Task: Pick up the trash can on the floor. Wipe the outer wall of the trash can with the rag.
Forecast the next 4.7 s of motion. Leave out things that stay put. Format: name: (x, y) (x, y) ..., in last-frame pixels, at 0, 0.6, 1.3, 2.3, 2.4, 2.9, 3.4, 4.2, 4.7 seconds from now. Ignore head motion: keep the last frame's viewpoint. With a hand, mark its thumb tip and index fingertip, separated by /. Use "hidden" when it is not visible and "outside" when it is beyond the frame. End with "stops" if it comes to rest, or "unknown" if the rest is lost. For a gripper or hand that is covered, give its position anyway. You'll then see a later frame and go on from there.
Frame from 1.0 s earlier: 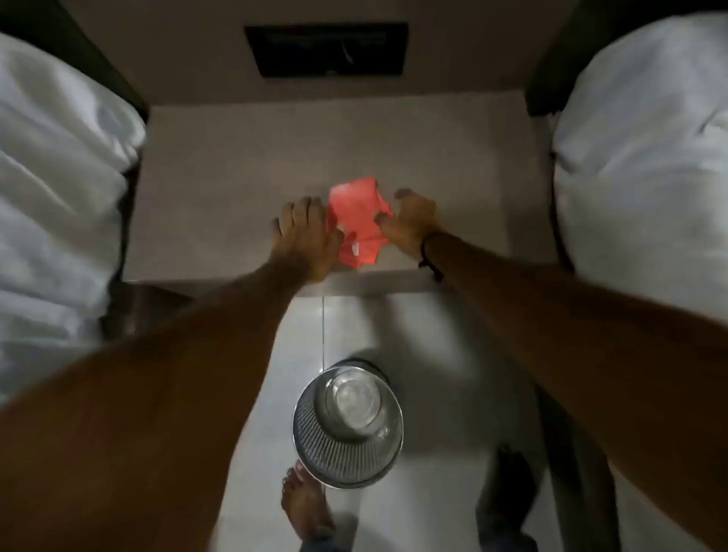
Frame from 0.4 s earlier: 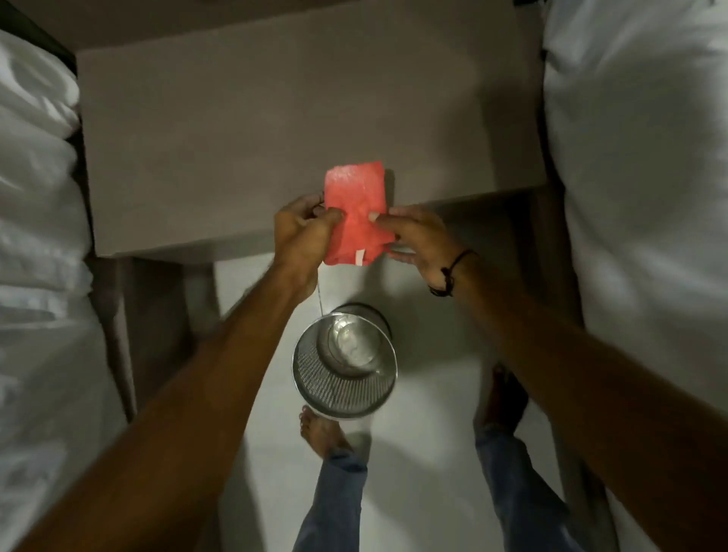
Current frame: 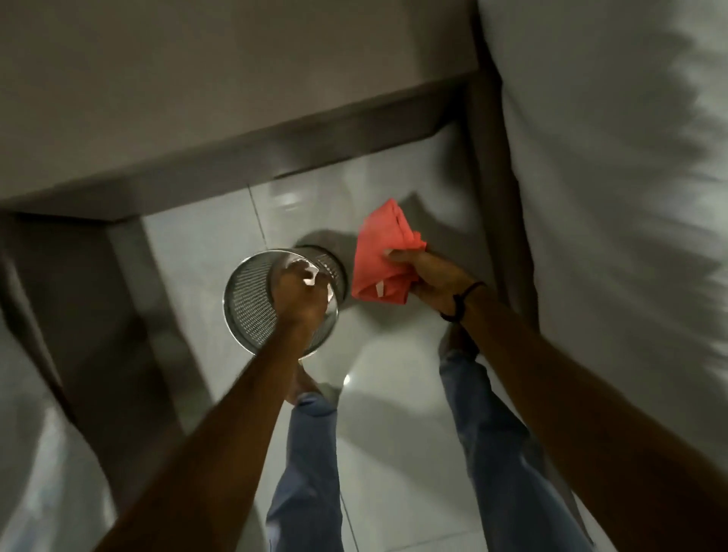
red rag: (384, 253) (390, 287) (267, 311) (265, 314) (265, 329) (273, 330) (279, 304) (276, 314) (302, 295)
perforated metal trash can: (284, 298) (296, 300) (267, 289) (281, 335) (285, 335) (279, 316) (282, 321) (281, 338) (238, 298)
left hand: (321, 275)/(316, 271) (297, 299)/(305, 294) (203, 288)/(252, 279) (201, 310)/(262, 304) (191, 307)/(259, 301) (187, 291)/(254, 282) (211, 299)/(258, 292) (213, 292)/(277, 303) (278, 283)/(309, 288)
right hand: (383, 254)/(381, 240) (394, 296)/(391, 279) (269, 340)/(265, 298) (252, 344)/(257, 299) (259, 369)/(258, 319) (265, 375)/(264, 324) (268, 342)/(274, 294) (260, 354)/(263, 303) (295, 268)/(285, 271)

